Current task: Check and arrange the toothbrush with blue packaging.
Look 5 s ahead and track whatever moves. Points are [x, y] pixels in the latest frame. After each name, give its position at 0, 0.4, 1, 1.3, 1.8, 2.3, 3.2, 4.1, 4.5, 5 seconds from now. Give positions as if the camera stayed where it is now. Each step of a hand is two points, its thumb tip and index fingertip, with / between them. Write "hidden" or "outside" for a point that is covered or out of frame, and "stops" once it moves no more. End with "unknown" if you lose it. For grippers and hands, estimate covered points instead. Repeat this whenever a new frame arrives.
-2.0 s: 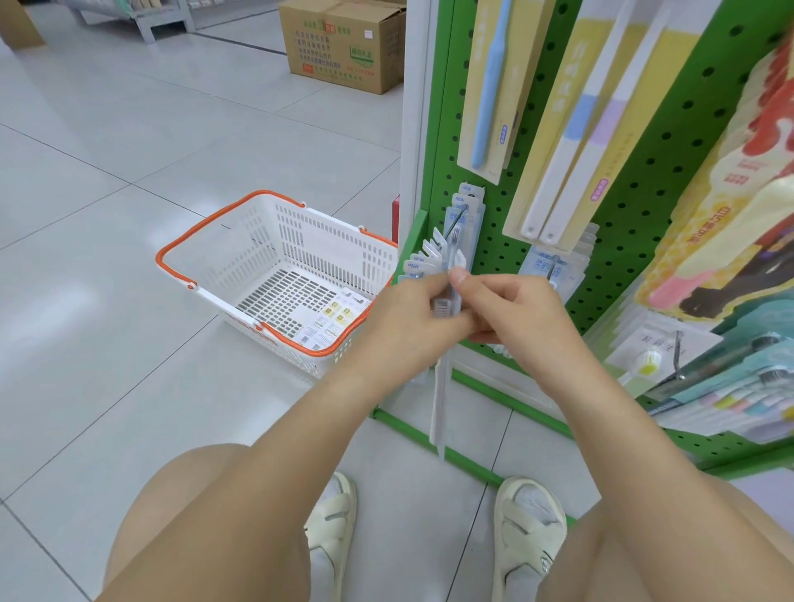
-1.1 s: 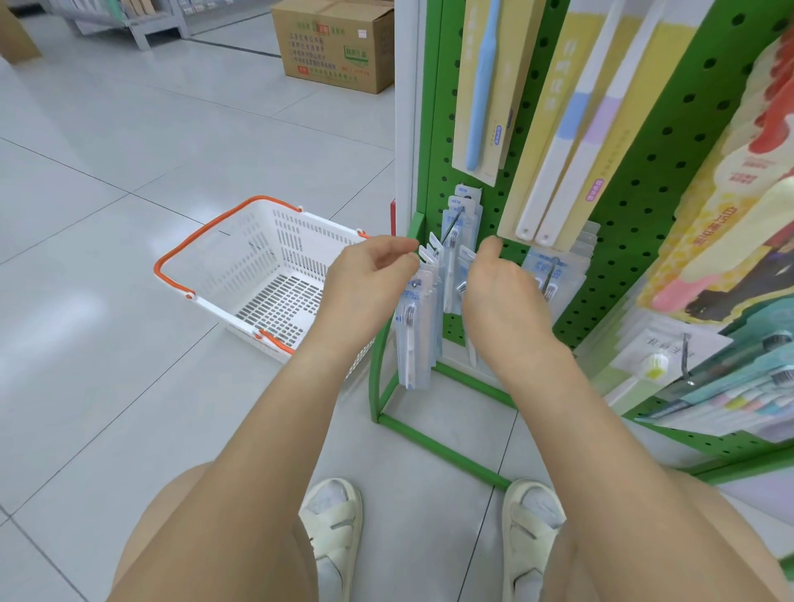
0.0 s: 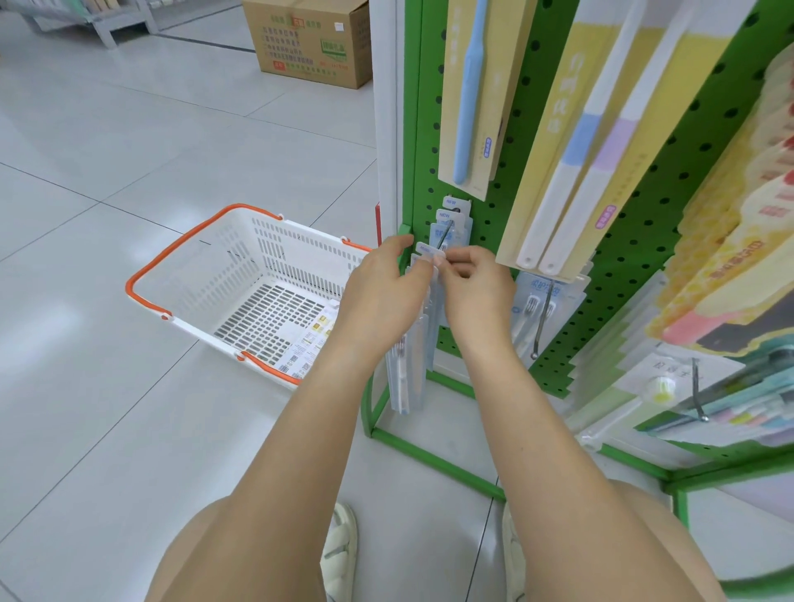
pink-tipped toothbrush in pale blue pack: [445, 241] [445, 241] [446, 275] [446, 278] [447, 303] [442, 378] [430, 403] [427, 379] [434, 346] [427, 343]
left hand: [425, 252]/[412, 226] [425, 261]/[427, 229] [432, 265]/[433, 225] [430, 264]/[431, 224] [427, 262]/[432, 225] [397, 236]/[408, 220] [393, 267]/[397, 281] [357, 244]/[369, 249] [396, 266]/[397, 256] [380, 247]/[383, 256]
right hand: [439, 251]/[439, 252] [482, 250]/[470, 246] [453, 228]/[452, 228] [469, 230]/[457, 234] [460, 273]/[461, 231] [453, 328]/[433, 272] [424, 289]/[415, 299] [414, 294]/[403, 284] [429, 294]/[418, 287] [419, 295]/[407, 297]

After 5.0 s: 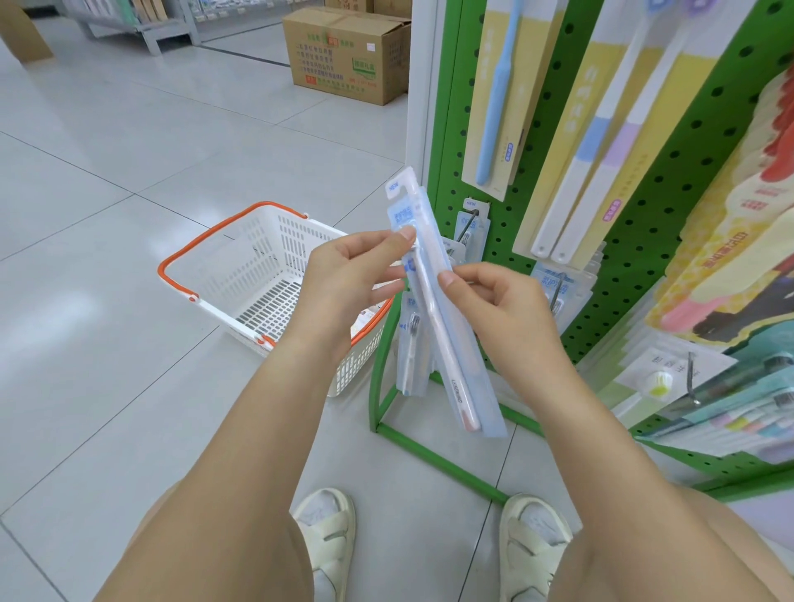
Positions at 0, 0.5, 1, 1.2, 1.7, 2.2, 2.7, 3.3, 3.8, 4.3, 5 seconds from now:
pink-tipped toothbrush in pale blue pack: [447, 310] [404, 274] [377, 240] [386, 240] [425, 251] [396, 312] [419, 331] [477, 363] [460, 391] [448, 344] [471, 289]
left hand: [409, 229]/[410, 239] [349, 204]/[352, 219] [392, 241]/[404, 234] [392, 237]/[403, 226] [434, 284]/[440, 254] [378, 220]/[387, 228] [392, 224]/[404, 267] [507, 325]/[486, 293] [462, 295]/[472, 292] [391, 232]/[406, 226] [464, 246]/[466, 224]
right hand: [441, 273]/[429, 276] [444, 314]/[427, 307] [443, 295]/[432, 269] [436, 332]/[423, 313] [437, 315]/[427, 318] [421, 369]/[415, 363] [471, 272]/[463, 262] [491, 270]/[483, 260] [498, 273]/[486, 269] [496, 297]/[479, 303] [499, 248]/[489, 243]

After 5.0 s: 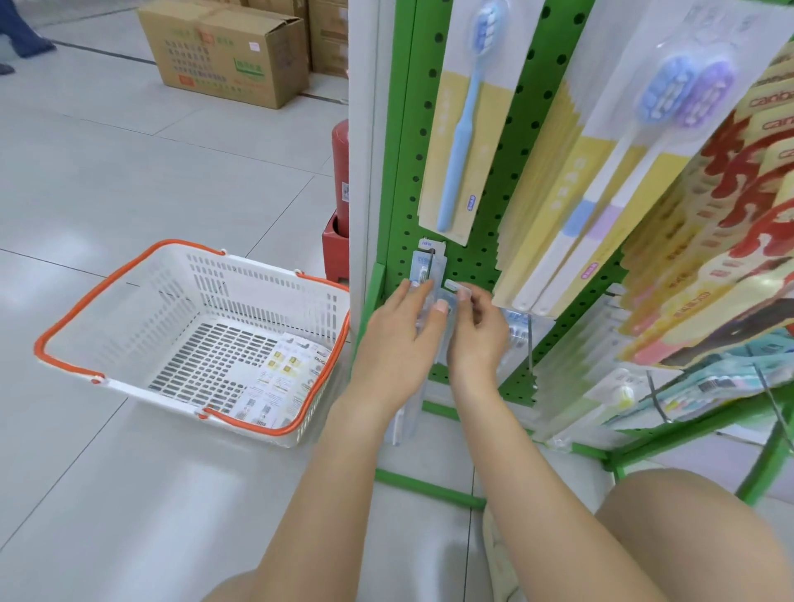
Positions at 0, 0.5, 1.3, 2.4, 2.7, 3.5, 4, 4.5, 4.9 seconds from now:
pink-tipped toothbrush in pale blue pack: [444, 333] [429, 317] hidden hidden hidden hidden hidden hidden hidden
blue-tipped toothbrush in pale blue pack: [426, 273] [426, 273] [426, 283] [441, 361] [447, 408] [436, 390] [414, 395] [407, 365] [413, 346]
left hand: [441, 301]/[433, 272] [439, 289]/[434, 268] [431, 279]/[435, 267] [440, 284]/[436, 272] [426, 284]/[421, 271] [436, 336]/[443, 326] [441, 344]/[446, 328] [385, 302]/[364, 268] [384, 293]/[392, 287]
right hand: [465, 289]/[454, 284] [429, 277]/[426, 268] [443, 258]/[445, 256] [454, 346]/[451, 323] [462, 399]/[449, 381] [459, 330]/[450, 322] [425, 330]/[427, 330] [412, 353]/[402, 346] [423, 360]/[409, 352]

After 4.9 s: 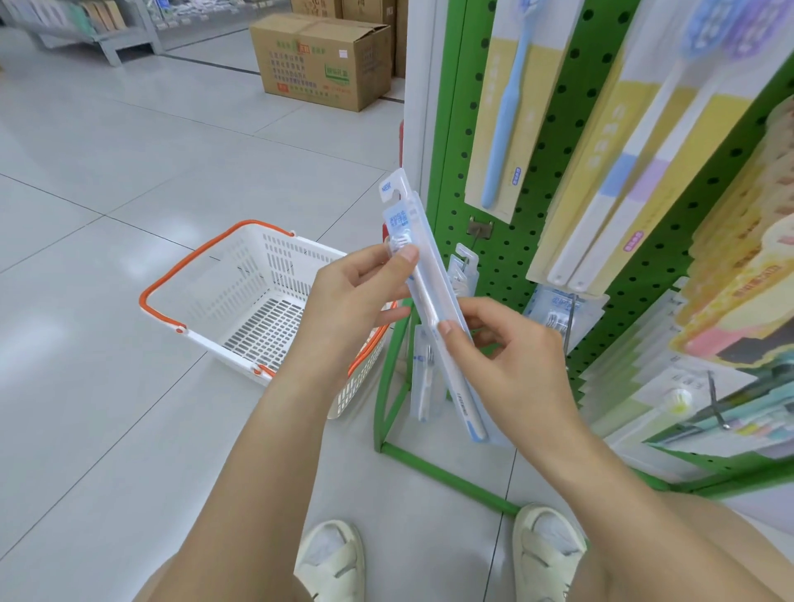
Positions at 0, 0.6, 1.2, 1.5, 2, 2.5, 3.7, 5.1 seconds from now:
blue-tipped toothbrush in pale blue pack: [440, 313] [379, 286] [380, 260] [395, 270] [407, 302] [396, 356] [436, 342] [484, 324]
left hand: [411, 250]/[423, 249] [322, 216]/[333, 236] [382, 261]/[394, 254] [393, 261]/[401, 248] [411, 274]/[409, 255] [336, 224]/[372, 239] [422, 263]/[421, 256] [453, 257]/[469, 238]
right hand: [444, 321]/[431, 312] [442, 336]/[424, 320] [415, 339]/[439, 280] [433, 361]/[425, 340] [434, 364]/[427, 359] [427, 407]/[409, 399] [450, 357]/[429, 366] [522, 298]/[509, 296]

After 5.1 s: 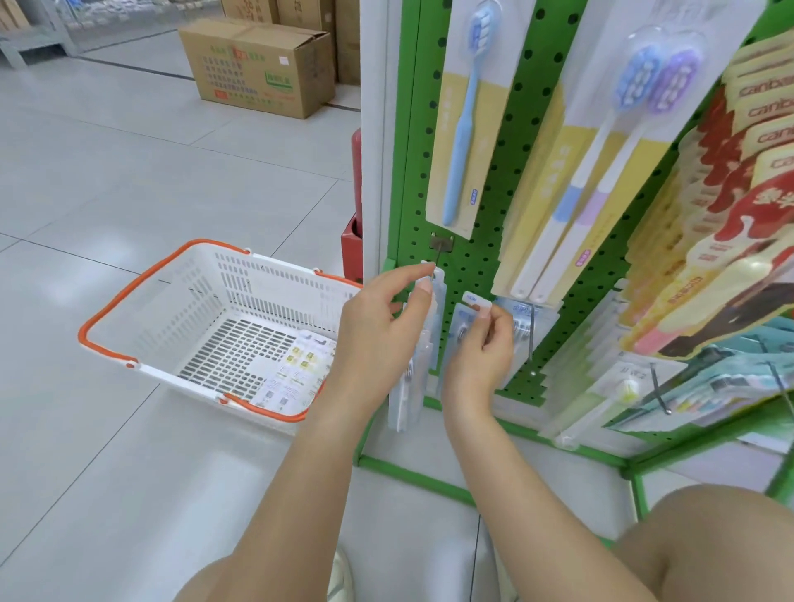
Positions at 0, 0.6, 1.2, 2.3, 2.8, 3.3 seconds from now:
blue-tipped toothbrush in pale blue pack: [459, 341] [437, 286] [430, 277] hidden hidden hidden
left hand: [424, 279]/[437, 259] [420, 266]/[434, 258] [406, 275]/[407, 261] [413, 306]/[413, 305] [411, 306]/[411, 310] [409, 308]/[406, 315]
right hand: [487, 308]/[475, 307] [459, 259]/[451, 260] [455, 267]/[458, 254] [432, 305]/[432, 304] [454, 315]/[457, 281] [440, 335]/[438, 303]

